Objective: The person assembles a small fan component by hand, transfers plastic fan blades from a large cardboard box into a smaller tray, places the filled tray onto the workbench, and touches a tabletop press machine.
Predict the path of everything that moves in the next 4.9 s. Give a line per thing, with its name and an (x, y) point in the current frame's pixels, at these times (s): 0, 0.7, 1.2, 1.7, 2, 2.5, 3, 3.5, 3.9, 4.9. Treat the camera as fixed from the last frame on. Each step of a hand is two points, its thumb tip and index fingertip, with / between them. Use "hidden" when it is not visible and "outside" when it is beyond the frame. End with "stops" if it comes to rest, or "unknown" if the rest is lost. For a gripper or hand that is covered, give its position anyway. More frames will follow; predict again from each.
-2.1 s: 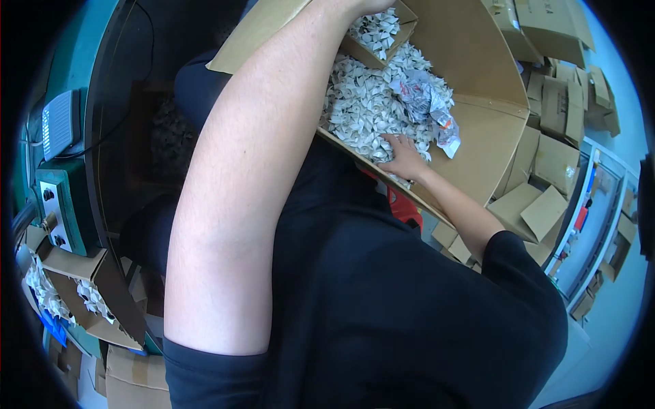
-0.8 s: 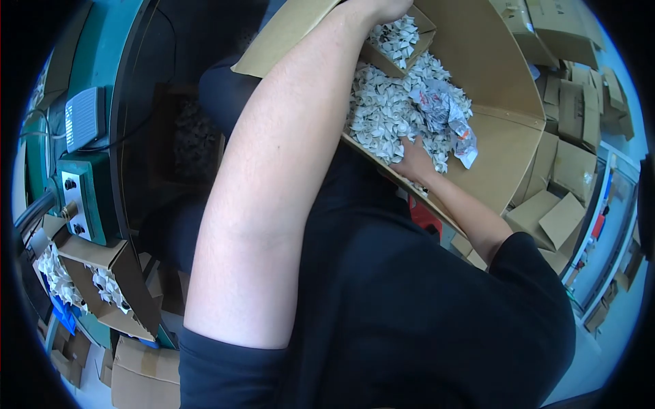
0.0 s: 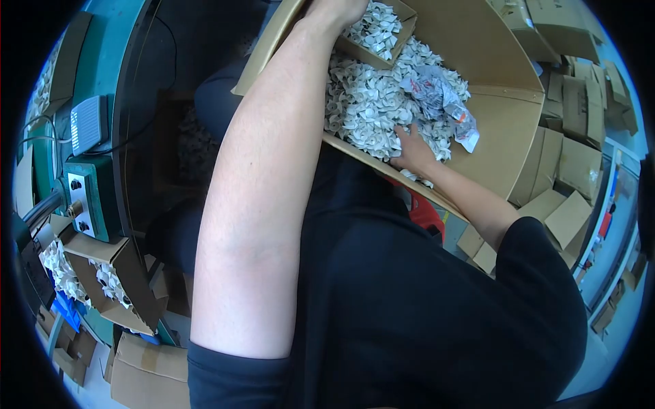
handful of white plastic fan blades: hidden (404, 138) (410, 115) (386, 8) hidden hidden hidden hidden hidden hidden
right hand: (396, 162)/(398, 126) (394, 158)/(396, 127) (407, 133)/(415, 102) (372, 19)/outside (386, 30)/(394, 4) (310, 92)/(311, 56) (320, 121)/(311, 89) (356, 136)/(321, 104) (357, 134)/(319, 109) (358, 130)/(317, 119)

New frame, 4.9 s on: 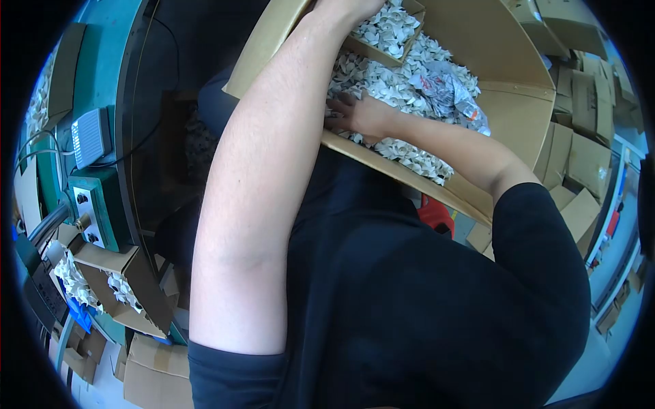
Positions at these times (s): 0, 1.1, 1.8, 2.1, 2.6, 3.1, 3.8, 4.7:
handful of white plastic fan blades: hidden (349, 108) (380, 13) hidden hidden hidden hidden hidden
right hand: (367, 130)/(325, 120) (367, 122)/(338, 112) (377, 28)/outside (363, 100)/(362, 77) (369, 146)/(361, 109) (379, 149)/(357, 113) (374, 141)/(356, 112) (388, 129)/(369, 112)

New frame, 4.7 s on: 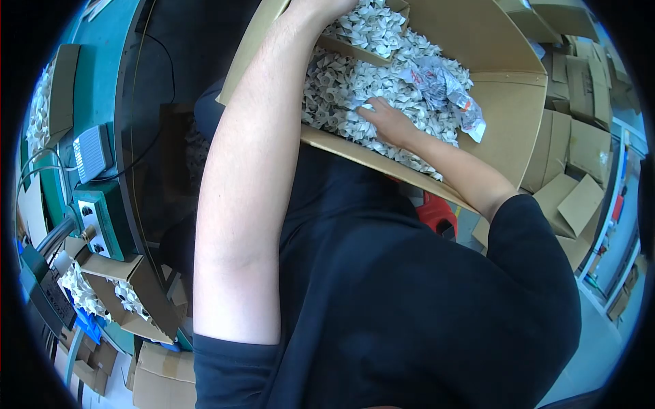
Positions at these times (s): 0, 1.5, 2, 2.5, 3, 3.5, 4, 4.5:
handful of white plastic fan blades: hidden hidden hidden (387, 130) (384, 16) hidden hidden hidden
right hand: (381, 128)/(361, 112) (387, 152)/(381, 116) (401, 155)/(378, 128) (395, 146)/(375, 120) (381, 24)/outside (363, 104)/(362, 73) (336, 128)/(346, 91) (348, 133)/(343, 97)

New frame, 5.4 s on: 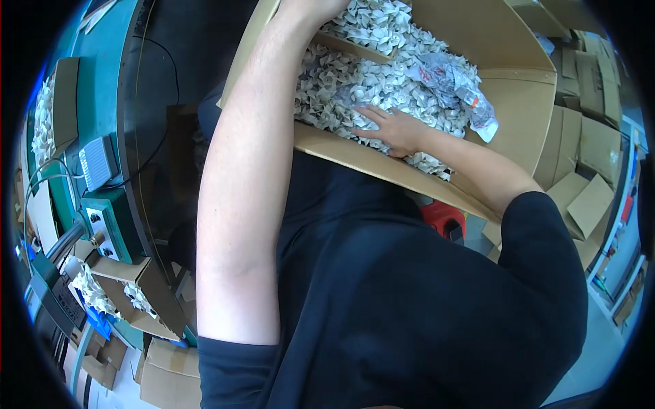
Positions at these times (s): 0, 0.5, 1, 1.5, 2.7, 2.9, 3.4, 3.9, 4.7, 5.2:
small cardboard tray of white fan blades: (370, 27) (369, 24) (366, 25) (365, 20) (357, 25) (359, 24) (359, 19) (366, 16) stops
handful of white plastic fan blades: hidden hidden (369, 127) (368, 89) hidden hidden hidden hidden hidden hidden
left hand: outside outside outside outside outside outside (331, 39)/(326, 42) (340, 38)/(326, 29) (342, 34)/(328, 24) (321, 27)/(318, 26)
right hand: (385, 148)/(356, 130) (386, 146)/(359, 127) (387, 147)/(363, 134) (382, 108)/(366, 91) (337, 15)/outside (343, 8)/outside outside outside (426, 12)/(426, 6) (403, 27)/(393, 29)

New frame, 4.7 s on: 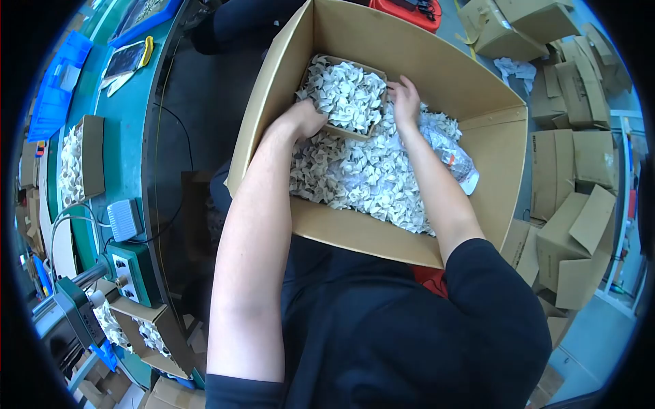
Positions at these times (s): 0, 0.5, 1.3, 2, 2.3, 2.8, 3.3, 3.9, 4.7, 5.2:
small cardboard tray of white fan blades: (344, 95) (344, 96) (352, 101) (377, 87) (385, 84) (211, 86) (112, 122) (110, 140) (112, 147) (120, 134)
left hand: (323, 118)/(312, 109) (307, 111)/(306, 109) (318, 118)/(312, 120) (275, 172)/(277, 167) (285, 184)/(285, 179) (212, 232)/(218, 230) (218, 281)/(221, 278) (224, 273)/(227, 271) (242, 257)/(246, 255) (200, 247)/(203, 245)
right hand: (396, 82)/(398, 74) (379, 100)/(371, 102) (387, 104)/(377, 104) (437, 100)/(417, 91) (466, 108)/(440, 94) (354, 50)/(307, 49) (162, 66)/(153, 79) (140, 98)/(137, 106) (140, 86)/(132, 91) (138, 66)/(165, 68)

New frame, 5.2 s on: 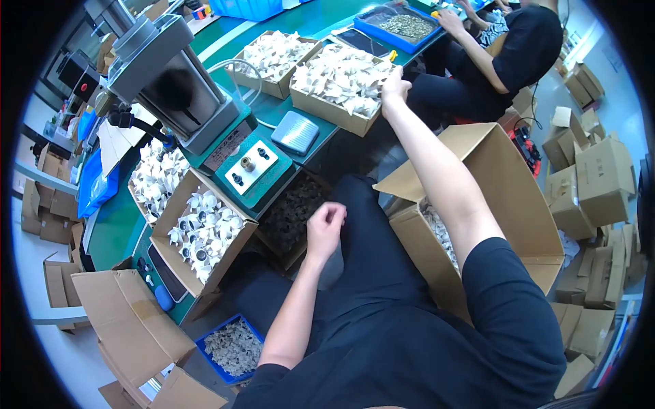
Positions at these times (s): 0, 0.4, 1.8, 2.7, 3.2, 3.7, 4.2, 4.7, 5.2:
small cardboard tray of white fan blades: (343, 85) (365, 81) (349, 87) (345, 78) (339, 82) (330, 85) stops
left hand: (341, 209)/(343, 210) (329, 89)/(308, 83) (380, 116)/(379, 117) (390, 84)/(389, 86) (357, 161)/(362, 159) (289, 246)/(293, 241) (287, 277)/(287, 276) (246, 279)/(256, 271) (212, 116)/(218, 109)
right hand: (400, 66)/(400, 83) (403, 52)/(389, 62) (304, 55)/(313, 59) (388, 47)/(383, 53) (380, 52)/(371, 68) (401, 51)/(399, 49) (273, 148)/(263, 140) (204, 13)/(198, 19) (168, 16)/(177, 13)

